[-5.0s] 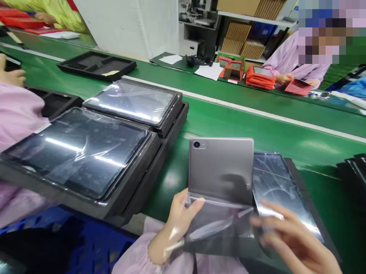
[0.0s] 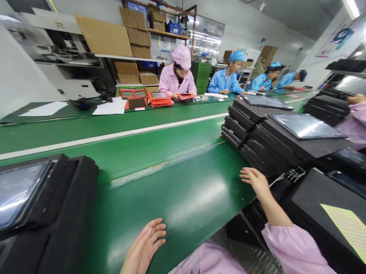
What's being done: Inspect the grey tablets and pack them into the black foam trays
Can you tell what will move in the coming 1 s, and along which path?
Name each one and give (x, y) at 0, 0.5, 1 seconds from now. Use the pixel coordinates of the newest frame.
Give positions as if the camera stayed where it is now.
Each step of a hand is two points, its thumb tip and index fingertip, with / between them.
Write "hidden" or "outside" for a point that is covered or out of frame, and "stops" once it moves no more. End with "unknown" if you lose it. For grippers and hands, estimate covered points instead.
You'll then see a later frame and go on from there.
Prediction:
black foam tray: (29, 213) (29, 213) outside
grey tablet in plastic film: (18, 192) (18, 192) outside
right hand: (241, 165)/(243, 170) (147, 173)/(152, 175) (146, 181)/(146, 185)

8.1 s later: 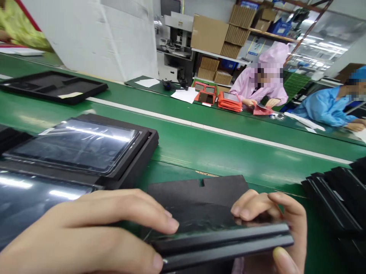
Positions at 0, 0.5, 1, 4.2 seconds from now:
grey tablet in plastic film: (212, 231) (219, 223) (218, 224) (216, 202)
grey tablet in plastic film: (220, 253) (224, 248) (222, 252) (224, 204)
right hand: (282, 241)/(271, 196) (270, 230)/(270, 195) (274, 236)/(267, 199) unknown

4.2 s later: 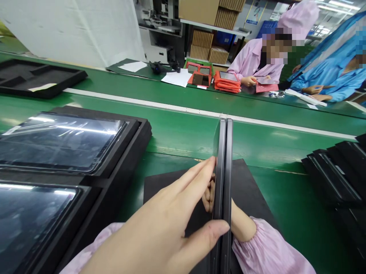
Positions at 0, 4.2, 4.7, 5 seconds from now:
grey tablet in plastic film: (218, 194) (221, 221) (215, 211) (215, 190)
grey tablet in plastic film: (228, 196) (227, 251) (226, 228) (227, 204)

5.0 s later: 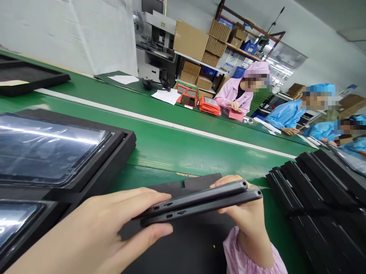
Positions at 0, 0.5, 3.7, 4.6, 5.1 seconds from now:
grey tablet in plastic film: (192, 198) (197, 189) (187, 201) (225, 174) (235, 203)
grey tablet in plastic film: (200, 209) (207, 199) (196, 202) (233, 198) hidden
left hand: (163, 217)/(168, 199) (165, 211)/(166, 197) (176, 208)/(181, 167) (197, 235)/(196, 225) (227, 229)/(221, 262)
right hand: (211, 206)/(214, 190) (221, 199)/(219, 193) (191, 182)/(186, 190) (195, 176)/(201, 176) (233, 190)/(199, 202)

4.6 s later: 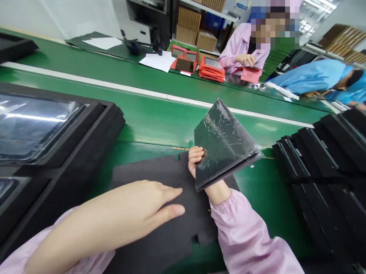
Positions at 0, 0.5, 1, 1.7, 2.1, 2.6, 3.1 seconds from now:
grey tablet in plastic film: (224, 145) (228, 172) (160, 204) (171, 203) (168, 191) (161, 195) (242, 181)
grey tablet in plastic film: (232, 169) hidden hidden hidden hidden hidden (153, 196)
left hand: (185, 204)/(188, 194) (218, 199)/(212, 226) (158, 228)/(149, 205) (161, 224)/(156, 213) (158, 225)/(157, 209) (113, 207)/(138, 199) (132, 209)/(132, 203)
right hand: (191, 149)/(197, 148) (229, 160)/(190, 173) (188, 147)/(183, 148) unknown

